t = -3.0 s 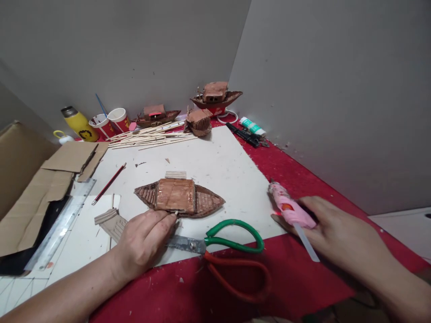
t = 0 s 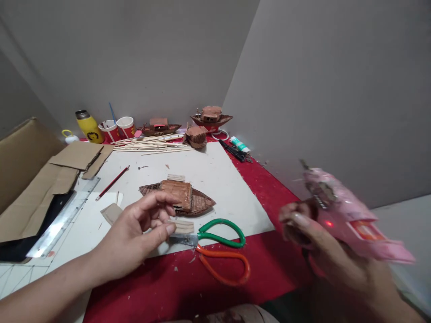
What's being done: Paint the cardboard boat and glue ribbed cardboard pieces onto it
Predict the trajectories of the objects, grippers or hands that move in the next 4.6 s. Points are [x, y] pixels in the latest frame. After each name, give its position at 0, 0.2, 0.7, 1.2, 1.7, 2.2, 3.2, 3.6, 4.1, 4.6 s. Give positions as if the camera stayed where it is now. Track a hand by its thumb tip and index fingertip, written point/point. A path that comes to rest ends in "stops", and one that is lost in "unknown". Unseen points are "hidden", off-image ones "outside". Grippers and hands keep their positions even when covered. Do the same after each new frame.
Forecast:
pink hot glue gun: [347, 215] [254, 230] [233, 220] [218, 220] [206, 221] [210, 221] [208, 222] [205, 221] [230, 226] [264, 204]
small ribbed cardboard strip: [182, 228] [209, 240] [199, 227] [181, 239] [177, 235] [177, 236] [177, 237] [177, 237] [178, 236] [171, 213]
left hand: [172, 225]/[179, 205] [197, 236]/[199, 215] [198, 228]/[194, 230] [174, 234]/[171, 247] [170, 231]/[167, 242] [170, 231]/[167, 243] [171, 232]/[167, 242] [171, 232]/[168, 243] [170, 229]/[169, 241] [161, 208]/[158, 220]
right hand: [288, 215]/[279, 223] [221, 234]/[218, 238] [203, 226]/[212, 244] unknown

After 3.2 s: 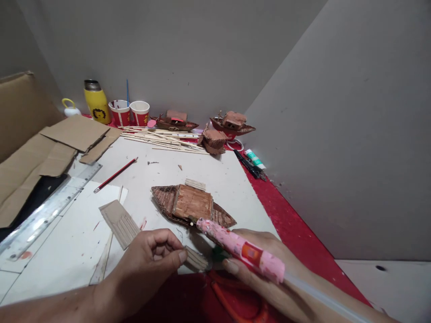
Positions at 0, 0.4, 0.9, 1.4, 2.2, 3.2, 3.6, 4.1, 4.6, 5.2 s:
pink hot glue gun: [241, 249] [237, 248] [272, 261] [289, 231] [278, 233] stops
small ribbed cardboard strip: [195, 259] [195, 259] [196, 258] [193, 228] [204, 225] [194, 219] [194, 220] [193, 220] [193, 221] [203, 221]
left hand: [191, 252]/[181, 262] [191, 252]/[182, 265] [189, 249]/[182, 261] [185, 221]/[176, 234] [198, 221]/[190, 241] [174, 203]/[174, 199] [178, 205]/[175, 200] [182, 208]/[176, 202] [182, 209]/[175, 201] [189, 243]/[211, 237]
right hand: [220, 257]/[230, 269] [217, 256]/[229, 270] [248, 268]/[230, 243] [281, 237]/[284, 238] [226, 241]/[212, 235] [216, 236]/[202, 229] [215, 233]/[202, 227] [214, 236]/[199, 228] [211, 237]/[201, 226] [229, 230]/[223, 226]

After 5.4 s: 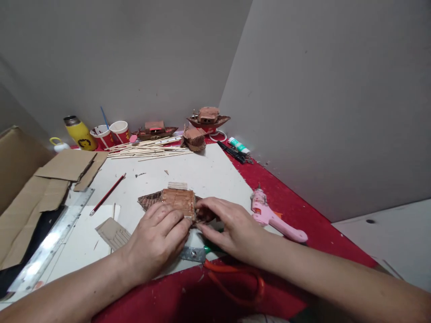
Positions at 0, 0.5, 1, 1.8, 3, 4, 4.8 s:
small ribbed cardboard strip: [188, 220] hidden hidden [175, 221] [173, 224] [175, 221] [174, 225]
left hand: [183, 234]/[195, 224] [182, 230]/[190, 226] [181, 233]/[190, 229] [156, 208]/[157, 207] [163, 224]/[171, 224] [160, 231]/[169, 220] [163, 217]/[161, 184]
right hand: [202, 223]/[195, 213] [195, 209]/[189, 199] [194, 208]/[188, 197] [204, 226]/[194, 218] [189, 233]/[179, 227] [193, 229]/[183, 223] [184, 223]/[178, 179]

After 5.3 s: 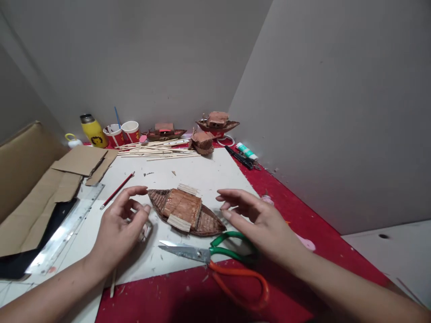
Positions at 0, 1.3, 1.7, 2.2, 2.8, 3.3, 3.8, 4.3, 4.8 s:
brown cardboard boat with side awnings: [184, 210] [180, 188] [173, 190] [184, 224] [188, 237] [177, 214] [173, 202] [192, 193] [189, 201]
small ribbed cardboard strip: [178, 223] [172, 197] [148, 180] [167, 210] [176, 216] [159, 201] [150, 201] [174, 190] [168, 207]
left hand: [150, 203]/[145, 189] [153, 180]/[174, 164] [159, 168]/[188, 175] [181, 197]/[203, 217] [184, 204]/[207, 219] [170, 191]/[189, 205] [153, 187]/[173, 184] [149, 182]/[159, 181] [170, 193]/[167, 200]
right hand: [223, 210]/[217, 190] [183, 234]/[211, 167] [229, 252]/[249, 175] [240, 207]/[229, 198] [194, 202]/[190, 202] [211, 185]/[209, 162] [180, 235]/[176, 202] [194, 219]/[190, 206] [195, 221]/[186, 198]

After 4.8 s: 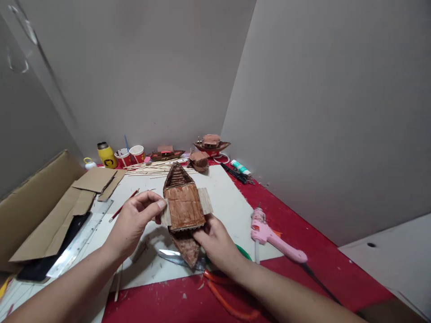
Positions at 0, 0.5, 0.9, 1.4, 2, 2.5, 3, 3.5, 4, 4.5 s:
brown cardboard boat with side awnings: [184, 210] [184, 210] [183, 211] [188, 206] [186, 197] [176, 197] [183, 211] [182, 206] [197, 180] [179, 201]
small ribbed cardboard strip: [166, 213] [164, 215] [164, 215] [171, 202] [168, 191] [161, 185] [173, 192] [172, 187] [174, 184] [176, 180]
left hand: [167, 201]/[165, 207] [166, 203]/[164, 208] [166, 203]/[163, 207] [158, 194]/[160, 194] [182, 220]/[180, 201] [170, 212]/[176, 204] [166, 218]/[171, 215] [157, 201]/[166, 208] [166, 199]/[170, 204] [184, 219]/[184, 199]
right hand: [188, 226]/[182, 208] [190, 228]/[184, 208] [190, 229]/[184, 212] [191, 223]/[188, 212] [190, 220]/[189, 201] [211, 209]/[203, 203] [221, 188]/[219, 176] [207, 197]/[201, 191] [223, 187]/[220, 187] [206, 200]/[203, 197]

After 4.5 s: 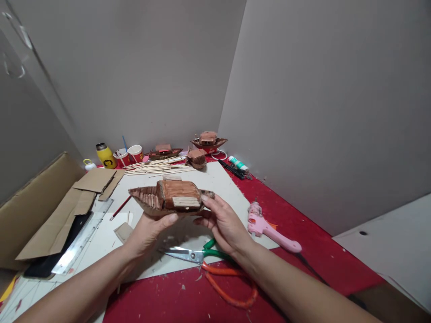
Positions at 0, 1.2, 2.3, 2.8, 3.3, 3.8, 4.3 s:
brown cardboard boat with side awnings: [175, 197] [171, 191] [169, 202] [170, 205] [172, 207] stops
left hand: [180, 214]/[180, 195] [174, 208]/[169, 191] [179, 216]/[180, 200] [182, 219]/[182, 204] stops
right hand: [201, 195]/[198, 193] [187, 221]/[201, 179] [208, 219]/[203, 204] [200, 221]/[190, 218] [197, 217]/[189, 218] [201, 223]/[190, 220] [206, 222]/[195, 219]

